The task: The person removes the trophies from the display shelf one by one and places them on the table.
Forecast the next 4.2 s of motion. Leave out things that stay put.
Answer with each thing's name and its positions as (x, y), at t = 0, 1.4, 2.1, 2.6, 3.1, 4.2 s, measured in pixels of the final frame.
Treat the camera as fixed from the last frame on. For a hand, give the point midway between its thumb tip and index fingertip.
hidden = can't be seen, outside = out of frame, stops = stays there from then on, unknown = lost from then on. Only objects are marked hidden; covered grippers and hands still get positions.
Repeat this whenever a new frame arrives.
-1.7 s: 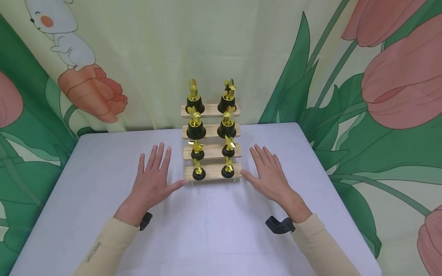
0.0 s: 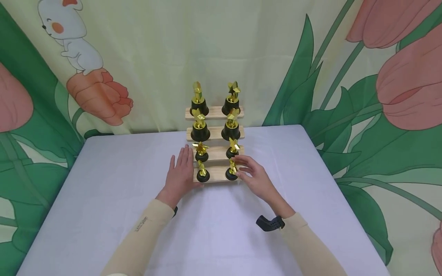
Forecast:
small gold star trophy with black base: (231, 171) (225, 178) (215, 193) (209, 201) (203, 208) (203, 206)
right hand: (237, 165) (229, 173) (218, 187) (211, 195) (202, 204) (205, 198)

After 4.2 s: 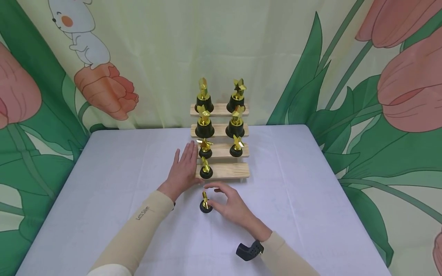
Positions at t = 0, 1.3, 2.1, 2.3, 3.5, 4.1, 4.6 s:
small gold star trophy with black base: (206, 169) (206, 169) (205, 169) (206, 169) (214, 173) (216, 175) (224, 178)
right hand: (208, 195) (212, 165) (209, 163) (210, 163) (215, 165) (218, 168) (227, 170)

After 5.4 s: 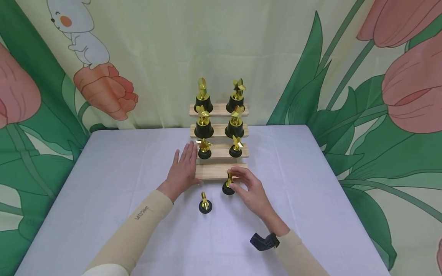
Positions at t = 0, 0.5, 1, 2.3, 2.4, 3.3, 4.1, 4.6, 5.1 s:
small gold star trophy with black base: (229, 185) (228, 193) (226, 198) stops
right hand: (232, 178) (229, 188) (227, 194) (242, 171) (244, 168) (250, 153) (245, 141) stops

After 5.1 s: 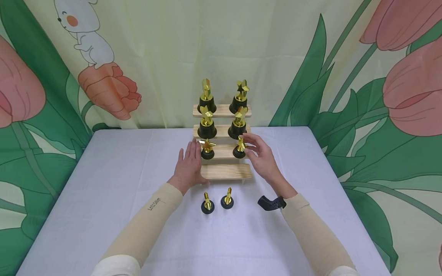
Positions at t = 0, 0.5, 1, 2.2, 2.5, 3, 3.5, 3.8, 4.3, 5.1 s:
small gold star trophy with black base: (240, 148) (242, 149) (244, 150) (257, 155) (261, 157) (264, 168) (261, 179) (259, 183) (256, 188) (256, 189)
right hand: (246, 142) (246, 142) (248, 142) (262, 146) (267, 149) (269, 160) (266, 172) (263, 176) (261, 182) (262, 181)

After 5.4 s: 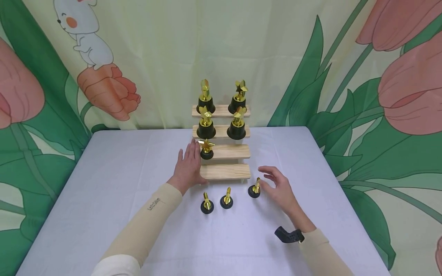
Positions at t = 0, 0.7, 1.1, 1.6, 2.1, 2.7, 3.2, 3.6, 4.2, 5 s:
right hand: (261, 175) (255, 161) (246, 154) (235, 148) (224, 144) (214, 141) (210, 142) (211, 141) stops

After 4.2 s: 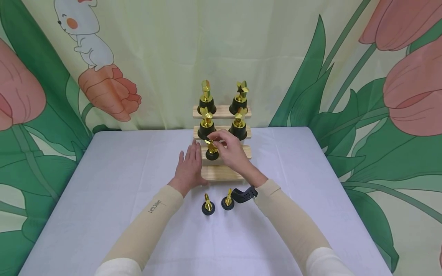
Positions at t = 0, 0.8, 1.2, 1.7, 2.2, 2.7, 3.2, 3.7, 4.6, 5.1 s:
small gold star trophy with black base: (212, 150) (214, 150) (213, 149) (213, 150) (215, 150) (221, 152) (227, 151) (233, 151) (252, 152) (263, 155)
right hand: (213, 140) (214, 139) (214, 143) (214, 143) (216, 143) (222, 143) (228, 144) (235, 144) (255, 145) (267, 148)

